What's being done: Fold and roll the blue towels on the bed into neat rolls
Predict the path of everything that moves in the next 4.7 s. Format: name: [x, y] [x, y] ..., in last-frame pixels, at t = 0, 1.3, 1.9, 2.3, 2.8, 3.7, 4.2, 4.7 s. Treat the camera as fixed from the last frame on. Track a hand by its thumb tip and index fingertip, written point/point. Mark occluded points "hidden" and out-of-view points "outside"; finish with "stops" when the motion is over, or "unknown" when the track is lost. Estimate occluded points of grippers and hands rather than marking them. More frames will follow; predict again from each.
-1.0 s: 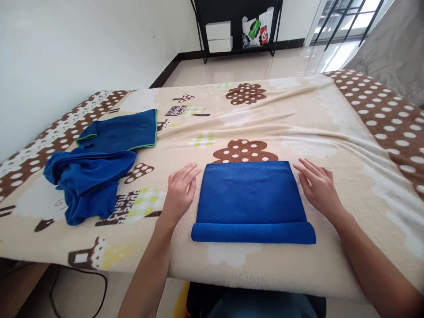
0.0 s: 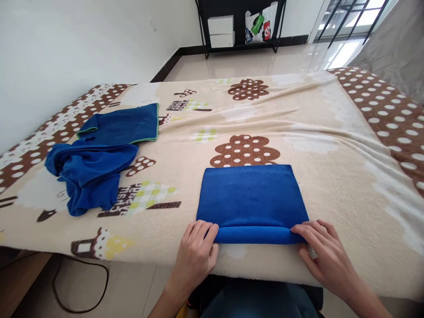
blue towel: [252, 205] [251, 198] [250, 195] [251, 195] [252, 196] [252, 211] [249, 204] [250, 201]
left hand: [210, 236]/[221, 229] [219, 216]/[219, 198] [227, 191]/[224, 174] [249, 193]/[247, 174] [230, 192]/[234, 179] [209, 232]/[219, 228] [232, 215]/[231, 197] [232, 203]/[230, 187]
right hand: [301, 240]/[290, 232] [283, 219]/[285, 197] [271, 191]/[271, 175] [257, 196]/[249, 180] [277, 192]/[272, 174] [297, 231]/[287, 225] [272, 222]/[273, 197] [272, 203]/[272, 185]

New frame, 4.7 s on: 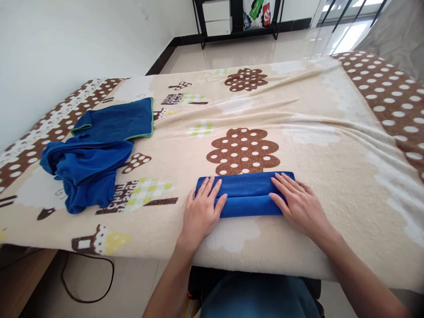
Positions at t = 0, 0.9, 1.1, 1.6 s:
blue towel: [247, 195] [246, 205] [246, 207] [245, 197]
left hand: [228, 198]/[227, 182] [207, 217]/[216, 205] [208, 217]/[217, 203] [234, 211]/[235, 191]
right hand: [270, 197]/[270, 179] [292, 213]/[283, 202] [290, 215]/[280, 202] [271, 212]/[262, 193]

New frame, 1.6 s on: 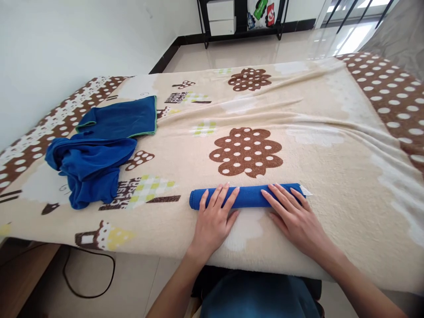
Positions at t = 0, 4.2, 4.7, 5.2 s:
blue towel: [248, 196] [367, 112] stops
blue towel: [89, 151] [87, 159] [64, 165] [257, 201]
left hand: [236, 211]/[238, 190] [101, 169]/[96, 171] [1, 180]/outside [252, 252]/[254, 252]

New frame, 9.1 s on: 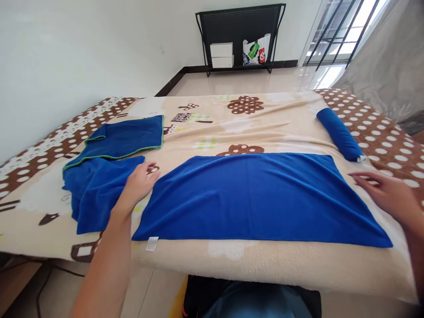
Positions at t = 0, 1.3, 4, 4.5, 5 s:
left hand: [158, 172]/[156, 165] [173, 153]/[172, 155] [138, 223]/[135, 233] [138, 225]/[138, 232] [186, 212]/[184, 194]
right hand: [357, 179]/[353, 177] [324, 153]/[327, 152] unknown

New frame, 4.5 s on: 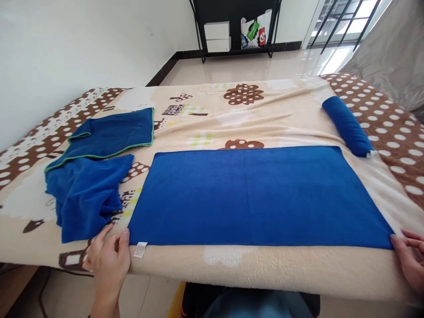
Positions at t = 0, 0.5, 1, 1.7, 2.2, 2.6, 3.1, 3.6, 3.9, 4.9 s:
left hand: [127, 232]/[129, 239] [176, 221]/[174, 201] [254, 213]/[254, 191] [153, 226]/[147, 210] [232, 188]/[233, 172] [185, 192]/[182, 175] [191, 165]/[188, 154] [169, 163]/[164, 153] [161, 210]/[160, 191] [246, 152]/[243, 145]

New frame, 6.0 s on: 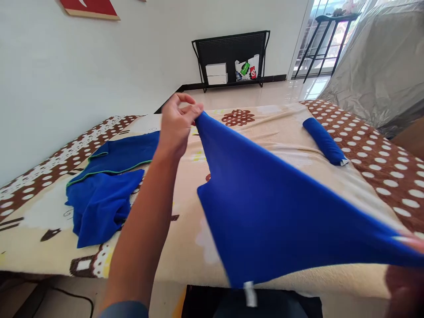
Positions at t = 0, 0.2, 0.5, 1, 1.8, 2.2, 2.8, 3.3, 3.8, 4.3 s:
blue towel: [278, 212] [282, 164] [242, 168] [243, 162] [243, 193] [243, 198] [244, 203] [242, 200] stops
left hand: [198, 106]/[197, 105] [155, 77]/[145, 73] [178, 109]/[171, 113] [175, 181]/[172, 173] [194, 231]/[191, 226] [193, 241]/[190, 236] [192, 246]/[188, 244] [205, 227]/[207, 217] [223, 244]/[220, 219] [226, 226]/[225, 204]

